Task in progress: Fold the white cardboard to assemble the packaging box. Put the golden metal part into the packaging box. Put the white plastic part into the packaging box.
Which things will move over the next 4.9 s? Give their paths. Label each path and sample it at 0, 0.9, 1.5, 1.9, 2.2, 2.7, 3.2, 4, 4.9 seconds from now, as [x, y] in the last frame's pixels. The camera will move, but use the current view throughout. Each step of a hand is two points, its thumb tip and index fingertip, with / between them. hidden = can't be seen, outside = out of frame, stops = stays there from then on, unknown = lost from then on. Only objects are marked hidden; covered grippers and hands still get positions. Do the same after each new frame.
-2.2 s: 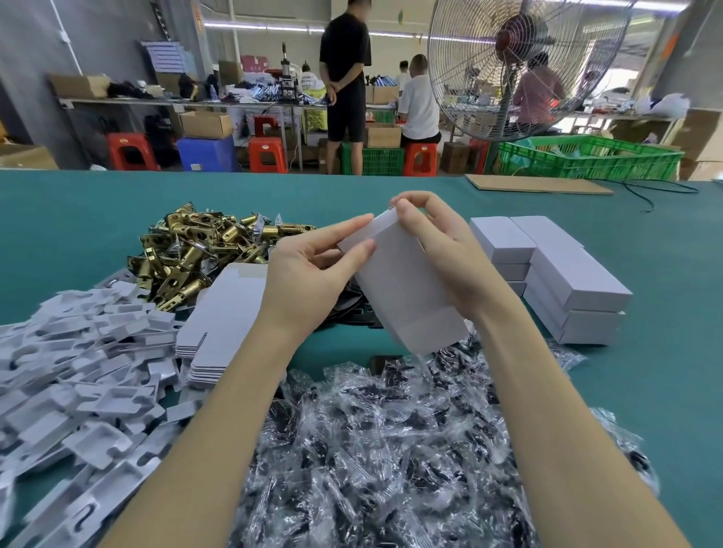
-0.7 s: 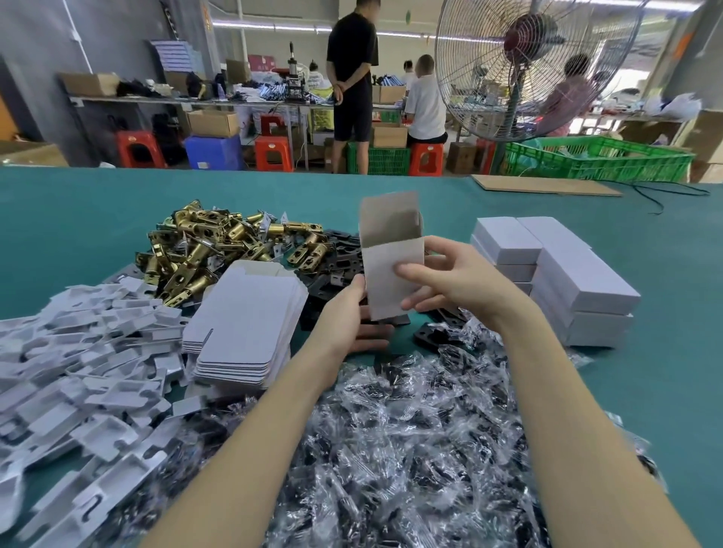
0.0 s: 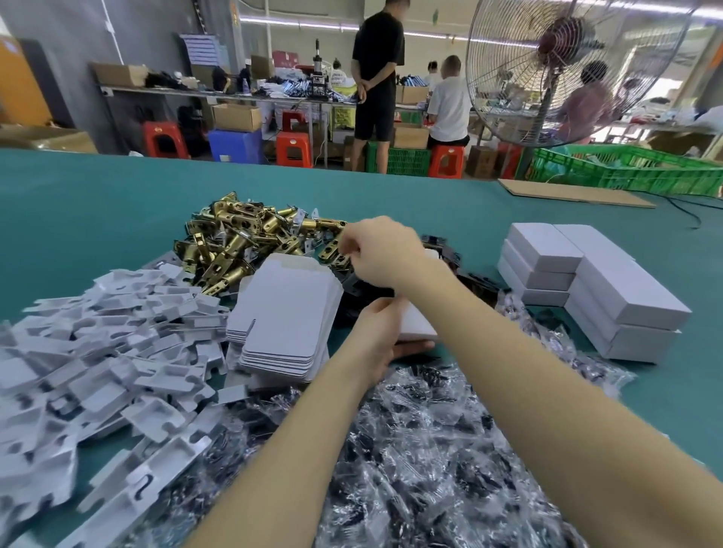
white cardboard packaging box: [417, 311] [422, 290] [439, 299] [432, 299] [426, 297] [426, 295] [429, 334] [434, 294] [438, 298]
golden metal latch: [341, 259] [424, 198] [468, 236] hidden hidden hidden hidden hidden hidden
white plastic part: hidden hidden hidden hidden hidden hidden hidden [191, 354] [481, 214]
left hand: [410, 290]/[418, 296] [426, 301]/[412, 297] [440, 322]/[433, 290] [435, 330]/[433, 293] [432, 327]/[426, 293] [431, 325]/[423, 292] [420, 328]/[422, 316] [433, 325]/[421, 303] [434, 336]/[432, 295]
right hand: [360, 250]/[338, 246] [438, 170]/[452, 167] [465, 218]/[472, 207] [427, 249]/[421, 250] [418, 249]/[413, 253] [455, 213]/[440, 221] [330, 253]/[321, 252] [178, 347]/[182, 353] [465, 220]/[480, 204]

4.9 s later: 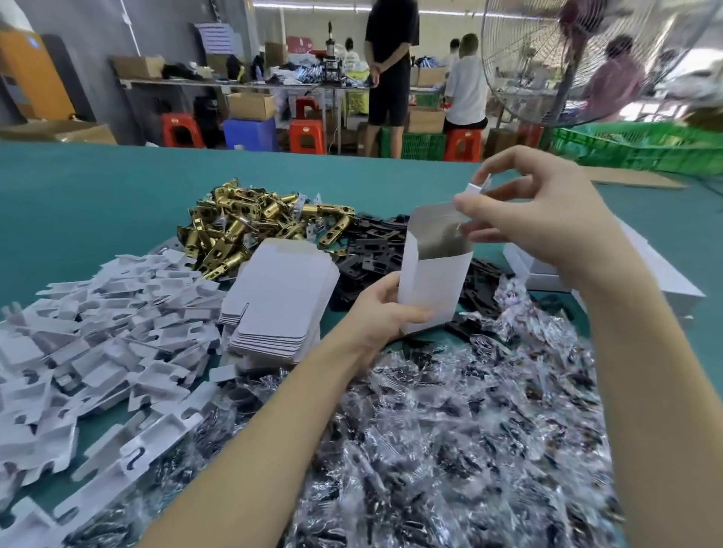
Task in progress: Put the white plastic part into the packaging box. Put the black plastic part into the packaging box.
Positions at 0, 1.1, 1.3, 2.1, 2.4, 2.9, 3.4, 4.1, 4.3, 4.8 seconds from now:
white cardboard packaging box: [434, 282] [419, 270] [406, 270] [404, 270] [411, 273] [430, 283] [445, 292] [451, 291] [450, 290] [450, 284]
black plastic plate: [467, 325] [467, 325] [461, 324] [461, 274] [485, 235] [482, 227] [463, 237] hidden hidden hidden
left hand: [430, 321]/[428, 279] [423, 290]/[419, 274] [410, 281]/[408, 275] [413, 280]/[406, 268] [419, 284]/[412, 269] [435, 301]/[425, 278] [447, 317]/[440, 286] [442, 291]/[440, 291] [440, 290]/[437, 289] [433, 272]/[435, 286]
right hand: [456, 200]/[472, 183] [481, 205]/[476, 209] [450, 323]/[458, 318] [472, 269]/[471, 279] [484, 247]/[477, 212] [475, 222]/[483, 209] [461, 233]/[454, 225] [483, 245]/[452, 257] [490, 247]/[453, 257] [485, 246]/[459, 252]

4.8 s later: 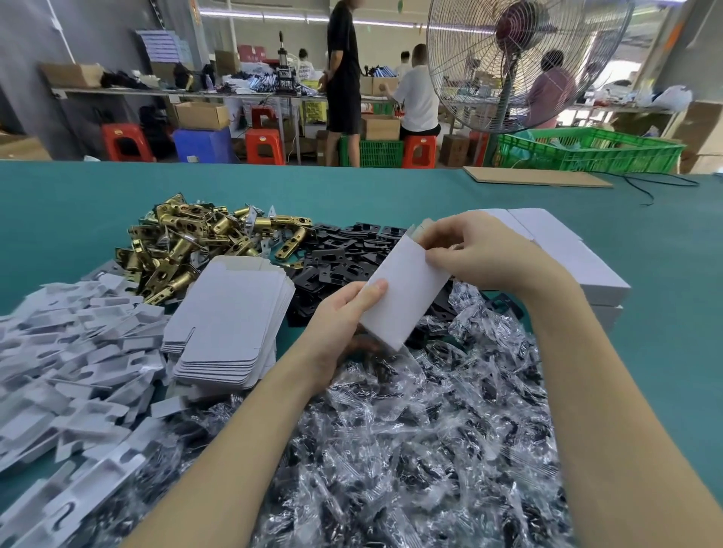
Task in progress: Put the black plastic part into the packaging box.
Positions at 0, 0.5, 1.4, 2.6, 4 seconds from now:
white cardboard packaging box: [404, 292] [404, 294] [405, 292] [389, 281] [389, 284]
left hand: [386, 281]/[391, 294] [372, 275]/[380, 297] [379, 284]/[390, 292] [374, 292]/[375, 287] [397, 324]/[390, 288]
right hand: [434, 252]/[410, 260] [430, 263]/[420, 259] [416, 271]/[414, 271] [413, 230]/[411, 219] [451, 221]/[455, 215]

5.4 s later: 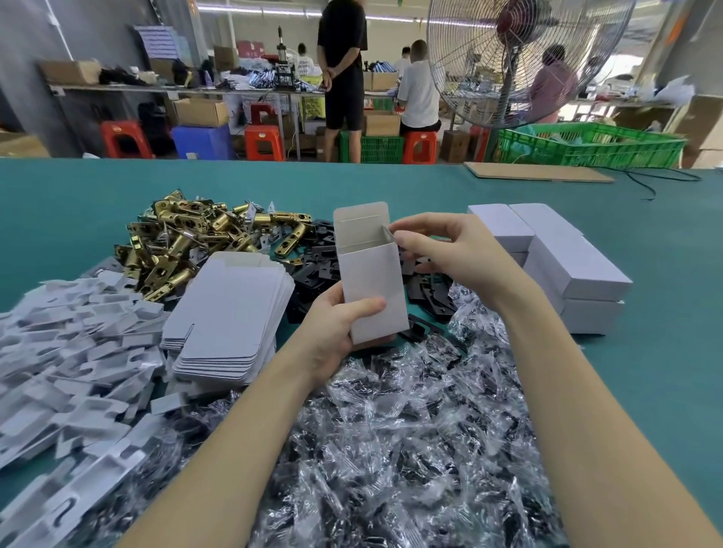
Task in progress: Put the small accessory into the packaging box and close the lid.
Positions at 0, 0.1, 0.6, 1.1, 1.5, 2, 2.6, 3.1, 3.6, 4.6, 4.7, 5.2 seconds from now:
white cardboard packaging box: [373, 289] [374, 291] [371, 298] [362, 300] [364, 297] [384, 296] [385, 298] [383, 299] [383, 301] [370, 269] [374, 267] [468, 230]
left hand: [385, 305]/[382, 282] [385, 305]/[382, 283] [344, 247]/[389, 270] [347, 261]/[389, 281] [339, 241]/[390, 275] [394, 285]/[397, 283] [391, 283]/[396, 283] [388, 281]/[395, 284] [391, 290]/[392, 285] [358, 272]/[374, 276] [359, 269]/[381, 272] [360, 275]/[378, 292]
right hand: [396, 234]/[389, 231] [392, 239]/[387, 238] [387, 249]/[387, 255] [359, 207]/[369, 219] [362, 230]/[348, 232] [382, 237]/[373, 236] [389, 246]/[371, 238] [388, 251]/[362, 240] [381, 261]/[354, 251] [355, 282]/[375, 236] [366, 270]/[379, 235] [459, 229]/[476, 212]

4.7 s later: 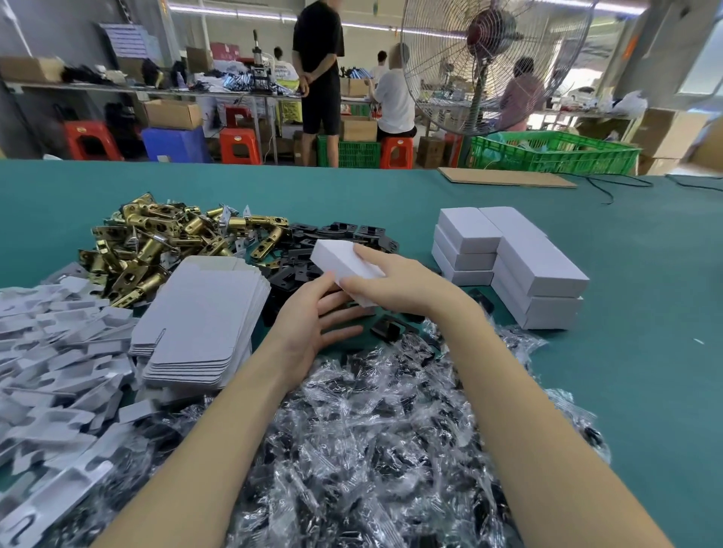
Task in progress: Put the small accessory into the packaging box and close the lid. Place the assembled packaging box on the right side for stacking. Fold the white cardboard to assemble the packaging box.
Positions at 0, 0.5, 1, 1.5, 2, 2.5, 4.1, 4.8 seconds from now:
white cardboard packaging box: [347, 268] [435, 232] [524, 230] [522, 225] [518, 222] [517, 217] stops
white cardboard packaging box: [199, 310] [199, 310] [199, 310] [199, 310] [199, 310] [199, 310] [255, 271] [342, 269]
left hand: [333, 271]/[355, 274] [334, 276]/[353, 293] [338, 278]/[353, 296] [338, 278]/[353, 297] [339, 278]/[354, 298] [342, 278]/[355, 298] [321, 285]/[333, 294] [342, 280]/[333, 248]
right hand: [340, 272]/[353, 237] [429, 231]/[445, 215] [516, 231]/[542, 226] [509, 238]/[543, 224] [508, 234]/[530, 244] [508, 245]/[533, 237] [303, 269]/[283, 261] [339, 249]/[345, 213]

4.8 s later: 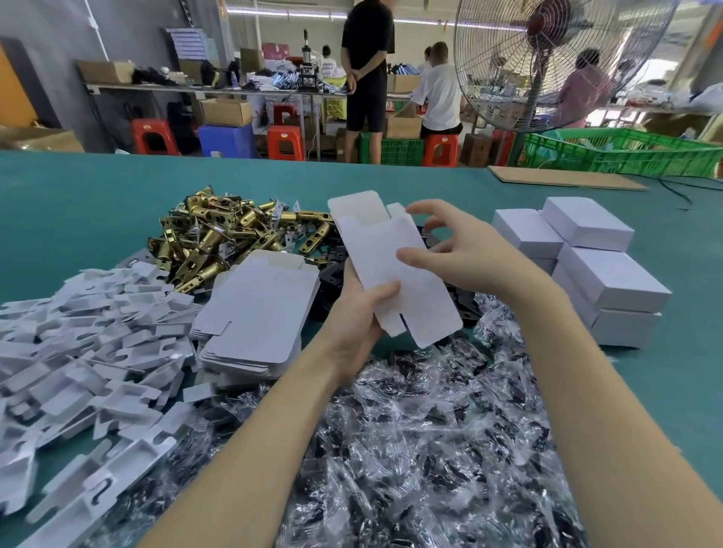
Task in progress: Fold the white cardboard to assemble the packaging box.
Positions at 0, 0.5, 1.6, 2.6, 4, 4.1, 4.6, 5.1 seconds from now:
white cardboard packaging box: [394, 269] [380, 281] [396, 248] [396, 243] [404, 251] [407, 258] [422, 267] [425, 273]
left hand: [396, 280]/[387, 247] [399, 246]/[423, 240] [455, 265]/[401, 223] [391, 229]/[388, 208] [372, 200]/[370, 183] [371, 204]/[354, 162] [378, 189]/[385, 206] [376, 204]/[390, 189]
right hand: [395, 249]/[402, 212] [373, 249]/[360, 223] [384, 239]/[423, 204] [413, 217]/[430, 174] [426, 208]/[427, 198] [423, 211]/[422, 201] [419, 208]/[411, 197] [409, 207]/[414, 191]

